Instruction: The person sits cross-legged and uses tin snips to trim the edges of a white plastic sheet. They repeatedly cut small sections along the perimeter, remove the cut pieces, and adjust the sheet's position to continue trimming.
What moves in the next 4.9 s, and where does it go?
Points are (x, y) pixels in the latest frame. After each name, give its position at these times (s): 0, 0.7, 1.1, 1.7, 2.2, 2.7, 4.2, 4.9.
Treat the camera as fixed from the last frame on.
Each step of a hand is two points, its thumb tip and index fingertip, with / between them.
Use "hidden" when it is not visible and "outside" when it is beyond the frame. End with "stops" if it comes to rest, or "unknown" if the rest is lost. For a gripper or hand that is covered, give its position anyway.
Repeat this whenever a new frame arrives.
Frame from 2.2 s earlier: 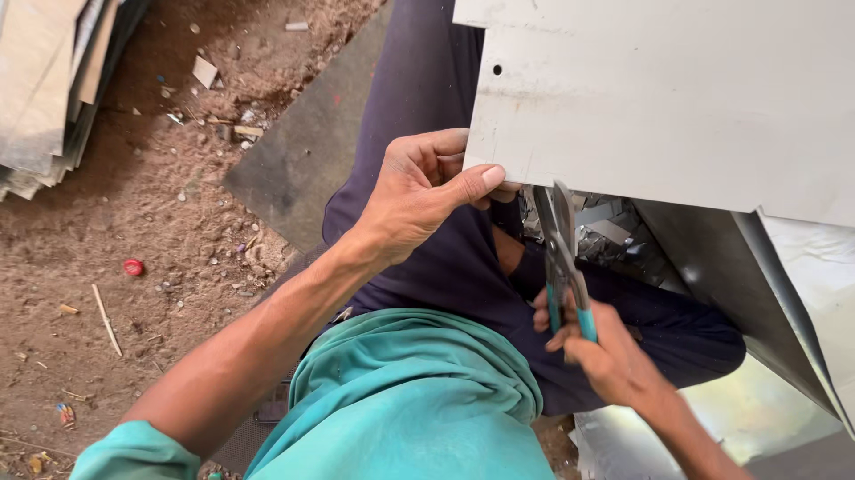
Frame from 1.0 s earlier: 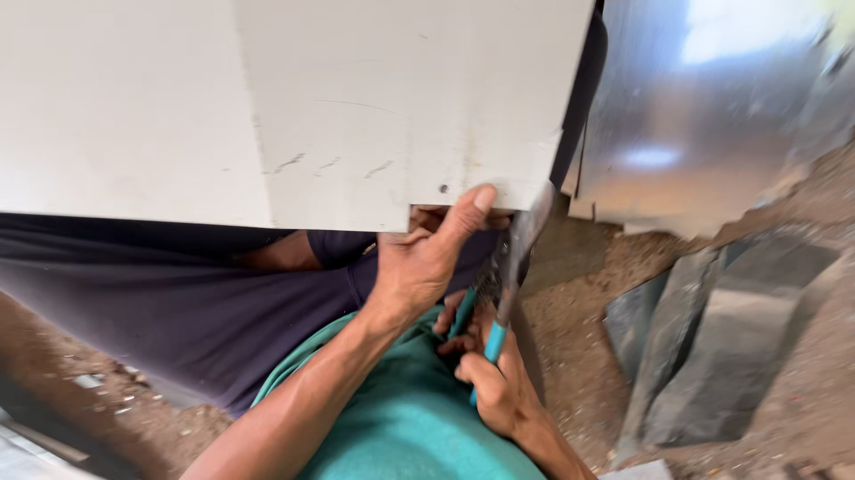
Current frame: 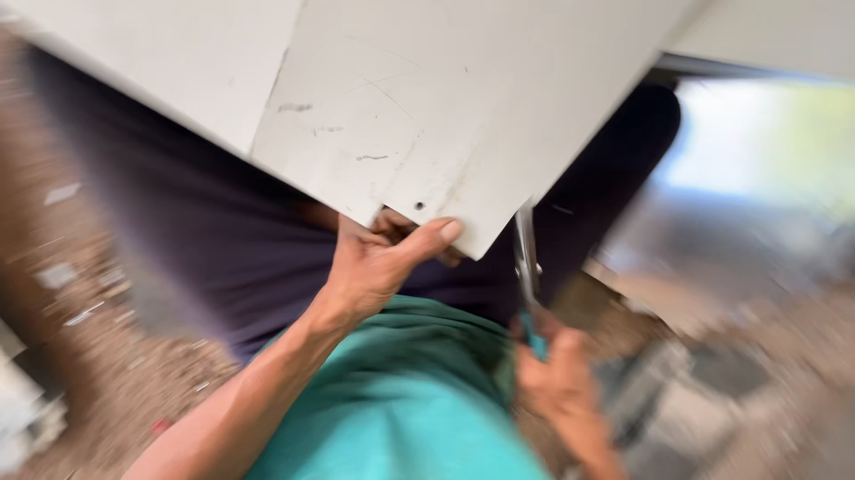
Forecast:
large white sheet: (387, 100) (346, 145) (372, 102) (475, 14) (763, 3) outside (546, 42) (551, 36)
tin snips with teal handles: (529, 280) (480, 272) (490, 346) (508, 325) (526, 304) stops
small dark notched metal gauge: hidden (496, 222) (496, 222) (496, 222) hidden hidden (682, 232) (677, 217)
left hand: (455, 217)/(457, 199) (336, 260)/(345, 228) (414, 245)/(408, 217) (479, 292)/(481, 230) outside (443, 215)/(396, 152) (566, 160)/(647, 143) (581, 151)/(663, 131)
right hand: (512, 325)/(513, 319) (518, 348)/(516, 333) (523, 390)/(529, 378) (460, 346)/(454, 334) (641, 258)/(629, 247) outside (676, 235)/(687, 228) (690, 217)/(686, 214)

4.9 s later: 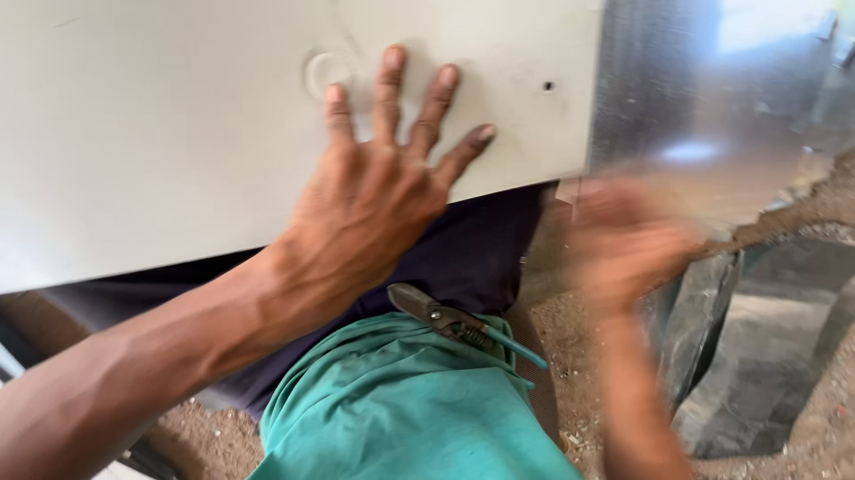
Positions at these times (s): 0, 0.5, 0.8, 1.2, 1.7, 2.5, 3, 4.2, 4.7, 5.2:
large white sheet: (287, 120) (277, 146) (281, 150) (285, 168) (209, 296) (185, 353) (214, 216) (198, 163) (174, 190) (197, 155)
tin snips with teal handles: (461, 327) (461, 327) (461, 327) (461, 327) (537, 392) (392, 368) (443, 340) (424, 240) (459, 232) (500, 281)
small dark notched metal gauge: (577, 191) (565, 185) (548, 200) (530, 217) (511, 234) stops
left hand: (429, 180)/(497, 123) (427, 186)/(489, 116) (419, 196)/(483, 132) (484, 267)/(474, 239) (180, 396)/(185, 370) (289, 429)/(295, 387) (377, 230)/(393, 215) (391, 229)/(400, 235) (388, 274)/(382, 247) (444, 166)/(439, 144)
right hand: (581, 195)/(579, 189) (554, 191)/(565, 178) (551, 201)/(560, 189) (532, 363)/(534, 304) (557, 361)/(546, 343) (516, 374)/(508, 343) (483, 400)/(450, 340) (429, 320)/(422, 298) (482, 287)/(485, 275) (510, 333)/(507, 321)

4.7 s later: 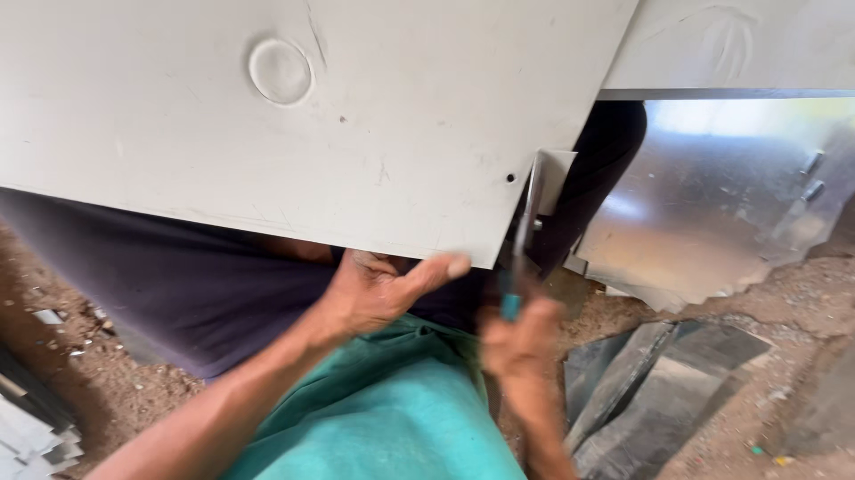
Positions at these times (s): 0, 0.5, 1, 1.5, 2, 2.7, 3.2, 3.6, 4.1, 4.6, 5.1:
large white sheet: (307, 120) (283, 97) (354, 55) (446, 88) (403, 85) (313, 229) (313, 229) (319, 204) (321, 143) (327, 136) (360, 154)
tin snips with teal handles: (522, 240) (526, 301) (580, 287) (597, 250) (580, 273) (413, 363) (411, 340) (433, 377) (526, 316) (535, 298) (497, 300)
left hand: (458, 260)/(451, 234) (500, 181)/(501, 161) (490, 172)/(492, 167) (591, 193)/(588, 183) (584, 185)/(578, 183) (352, 348)/(331, 293) (350, 346)/(335, 298) (329, 347)/(328, 307) (486, 214)/(495, 204) (321, 180)/(335, 170) (396, 223)/(403, 210)
right hand: (504, 301)/(503, 291) (504, 353)/(501, 341) (501, 353)/(487, 320) (502, 323)/(488, 295) (510, 343)/(492, 316) (531, 386)/(510, 343) (535, 354)/(527, 341) (525, 387)/(501, 361) (498, 378)/(482, 354) (500, 366)/(487, 357) (539, 369)/(518, 337)

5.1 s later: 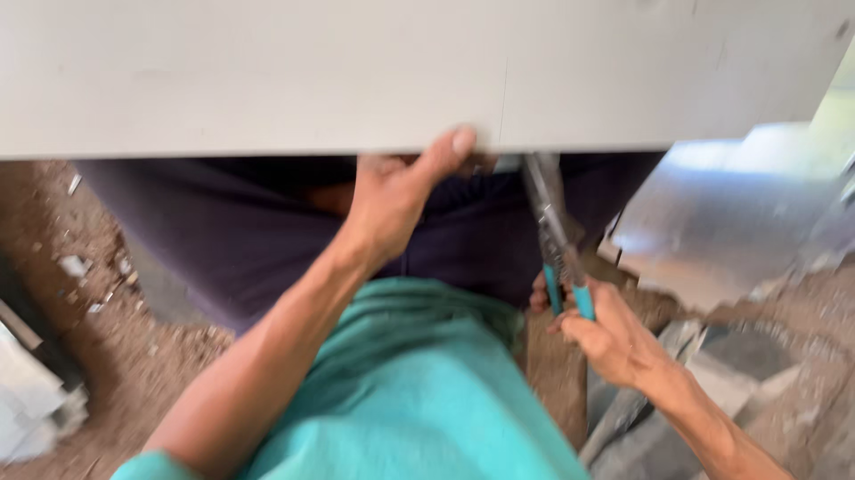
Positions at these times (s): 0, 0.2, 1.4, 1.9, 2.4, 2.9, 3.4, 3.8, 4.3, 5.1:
large white sheet: (421, 76) (415, 85) (419, 83) (429, 82) (276, 152) (198, 197) (204, 187) (261, 150) (264, 171) (330, 138)
tin snips with teal handles: (556, 240) (555, 230) (589, 249) (592, 227) (486, 308) (348, 301) (384, 276) (423, 246) (515, 339) (513, 386)
left hand: (453, 154)/(457, 144) (468, 154)/(470, 145) (595, 149)/(577, 140) (386, 209)/(382, 155) (260, 218)/(267, 208) (226, 262)/(257, 251) (289, 230)/(302, 221) (412, 198)/(422, 187) (451, 275)/(437, 229) (214, 321)/(208, 292)
right hand: (576, 334)/(553, 303) (578, 313)/(564, 290) (566, 308)/(572, 292) (563, 312)/(556, 308) (505, 340)/(490, 328) (457, 345)/(443, 318) (464, 343)/(447, 315) (431, 334)/(426, 333) (539, 363)/(550, 326) (470, 267)/(471, 278)

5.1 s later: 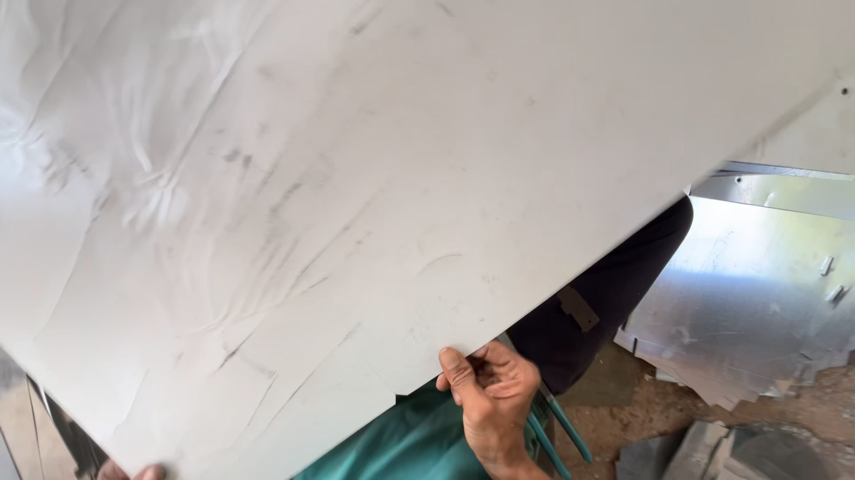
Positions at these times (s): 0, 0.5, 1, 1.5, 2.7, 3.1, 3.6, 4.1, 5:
large white sheet: (334, 193) (336, 169) (330, 185) (332, 175) (327, 181) (347, 171) (441, 136) (487, 134) (300, 243)
tin snips with teal handles: (545, 413) (545, 413) (545, 413) (545, 413) (545, 413) (545, 413) (577, 376) (591, 292) (427, 440)
small dark notched metal gauge: (577, 308) (561, 303) (536, 191) hidden hidden hidden (554, 300) stops
left hand: (197, 369)/(193, 338) (419, 257)/(419, 263) (434, 252)/(445, 270) (445, 231)/(441, 217) (441, 226)/(449, 231) (454, 246)/(440, 251) (523, 213)/(523, 212) (560, 215)/(558, 217) (202, 271)/(221, 270)
right hand: (461, 315)/(462, 325) (524, 294)/(541, 277) (531, 235)/(530, 225) (499, 306)/(498, 295) (549, 243)/(524, 245) (547, 326)/(547, 299) (551, 405)/(553, 382) (544, 404)/(523, 368) (494, 444)/(477, 414)

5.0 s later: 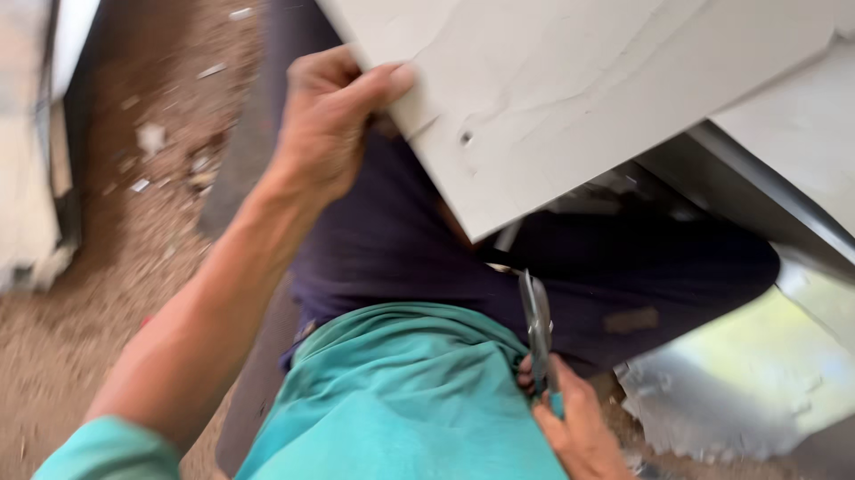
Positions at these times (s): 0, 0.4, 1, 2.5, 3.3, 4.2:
large white sheet: (561, 87) (511, 96) (489, 102) (398, 47) (423, 20) (659, 46)
tin snips with teal handles: (540, 344) (495, 286) (478, 277) (491, 276) (494, 199) (653, 266)
left hand: (439, 67)/(436, 82) (423, 227)/(430, 226) (426, 242)/(427, 247) (322, 172)/(339, 181) (315, 97)/(333, 124) (717, 192)/(716, 191)
right hand: (526, 394)/(516, 363) (528, 395)/(506, 332) (497, 347)/(494, 334) (536, 355)/(515, 311) (552, 286)/(540, 268) (575, 304)/(568, 281)

